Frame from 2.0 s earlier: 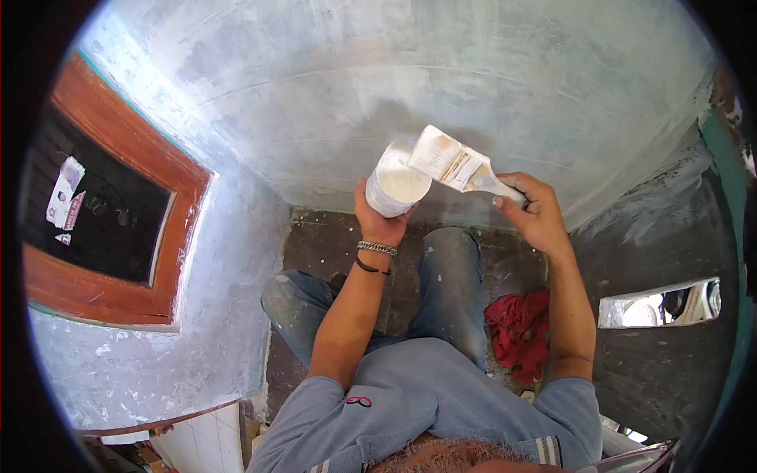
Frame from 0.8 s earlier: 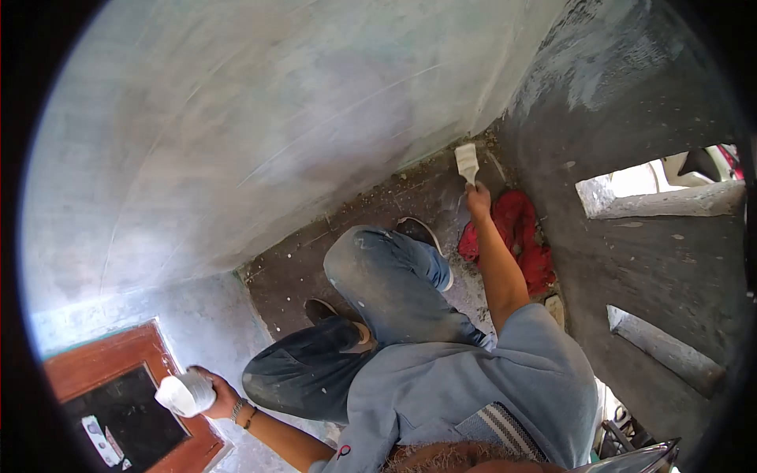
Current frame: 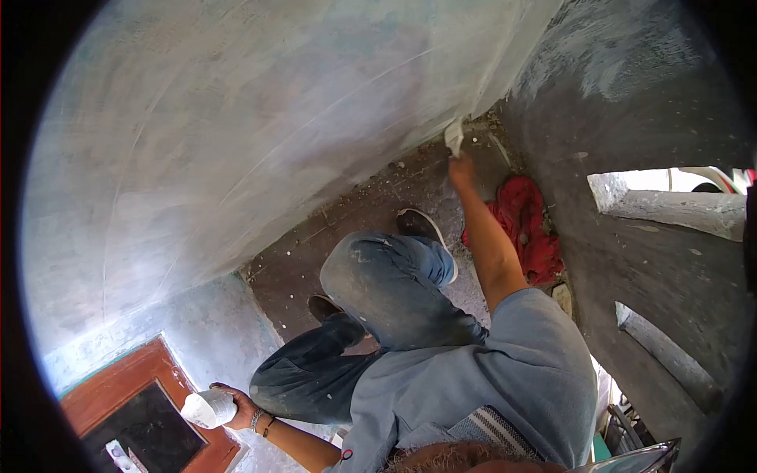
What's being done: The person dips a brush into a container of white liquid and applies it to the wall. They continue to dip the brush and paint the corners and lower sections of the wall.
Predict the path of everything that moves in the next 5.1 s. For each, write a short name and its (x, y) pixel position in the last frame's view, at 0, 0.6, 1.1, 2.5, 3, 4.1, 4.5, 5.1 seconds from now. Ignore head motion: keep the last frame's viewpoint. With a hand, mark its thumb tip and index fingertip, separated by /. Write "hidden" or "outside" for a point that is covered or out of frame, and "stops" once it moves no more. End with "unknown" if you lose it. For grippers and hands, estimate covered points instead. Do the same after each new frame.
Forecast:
wide paintbrush: (455, 140) (469, 136) (466, 135) (489, 134) (467, 133) (463, 128) (485, 130) (462, 134)
right hand: (451, 157)/(456, 155) (467, 153)/(471, 152) (461, 150)/(466, 150) (491, 154)/(490, 155) (466, 146)/(464, 149) (466, 142)/(464, 143) (487, 155)/(483, 154) (471, 162)/(465, 160)

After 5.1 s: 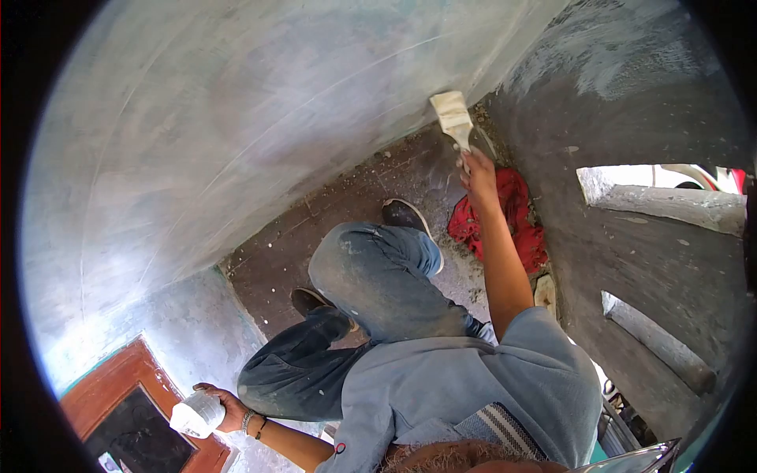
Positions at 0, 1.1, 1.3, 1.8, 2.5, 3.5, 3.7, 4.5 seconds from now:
wide paintbrush: (457, 123) (450, 114) (457, 110) (489, 105) (466, 123) (466, 123) (427, 136) (398, 145)
right hand: (465, 151)/(458, 149) (464, 146)/(454, 147) (461, 139)/(451, 140) (485, 134)/(489, 126) (466, 142)/(469, 140) (463, 143)/(466, 140) (428, 158)/(431, 149) (401, 173)/(404, 160)

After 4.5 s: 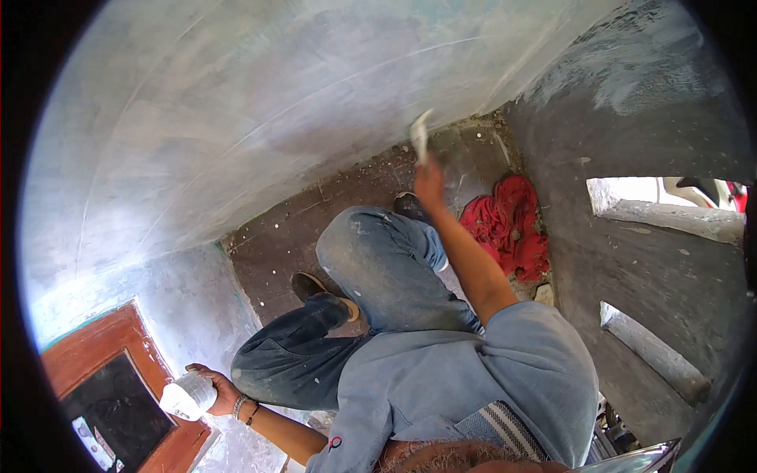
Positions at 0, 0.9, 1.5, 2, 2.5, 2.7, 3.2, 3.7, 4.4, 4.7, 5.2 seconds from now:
white paint container: (188, 396) (197, 415) (210, 428) (198, 412) (197, 412) (198, 412) (200, 414) (202, 416) (205, 418) (205, 420) (208, 426)
wide paintbrush: (420, 138) (407, 140) (474, 138) (377, 176) (453, 132) (407, 154) (428, 141) (432, 139) (448, 145) (402, 149) (436, 146)
left hand: (189, 399)/(181, 374) (198, 417)/(188, 395) (212, 431)/(200, 410) (199, 413)/(192, 392) (199, 414)/(190, 392) (199, 414)/(191, 392) (201, 416)/(191, 396) (203, 419)/(193, 398) (207, 421)/(196, 400) (206, 422)/(196, 402) (209, 428)/(197, 406)
right hand: (419, 165)/(424, 153) (412, 169)/(418, 152) (471, 162)/(474, 153) (391, 192)/(390, 193) (454, 145)/(453, 148) (416, 167)/(415, 171) (428, 152)/(426, 157) (433, 150)/(432, 152) (452, 165)/(450, 165) (398, 164)/(402, 162) (439, 169)/(444, 160)

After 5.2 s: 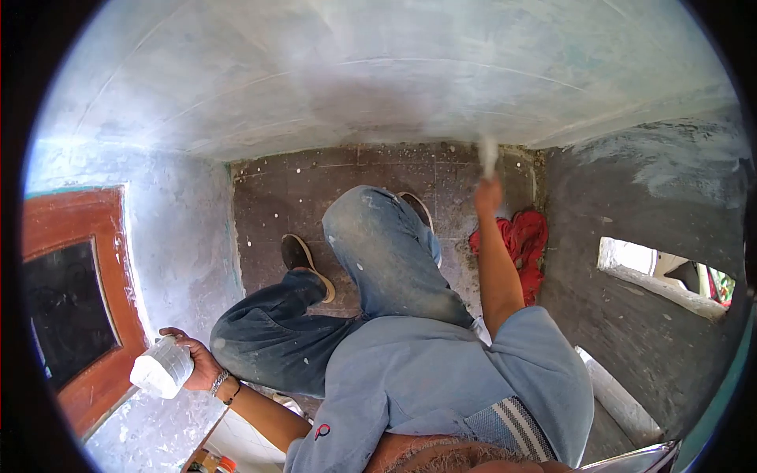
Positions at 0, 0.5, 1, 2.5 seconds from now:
wide paintbrush: (488, 158) (356, 156) (497, 157) (497, 158)
right hand: (483, 180)/(489, 173) (374, 181)/(375, 168) (484, 175)/(488, 174) (498, 182)/(504, 177)

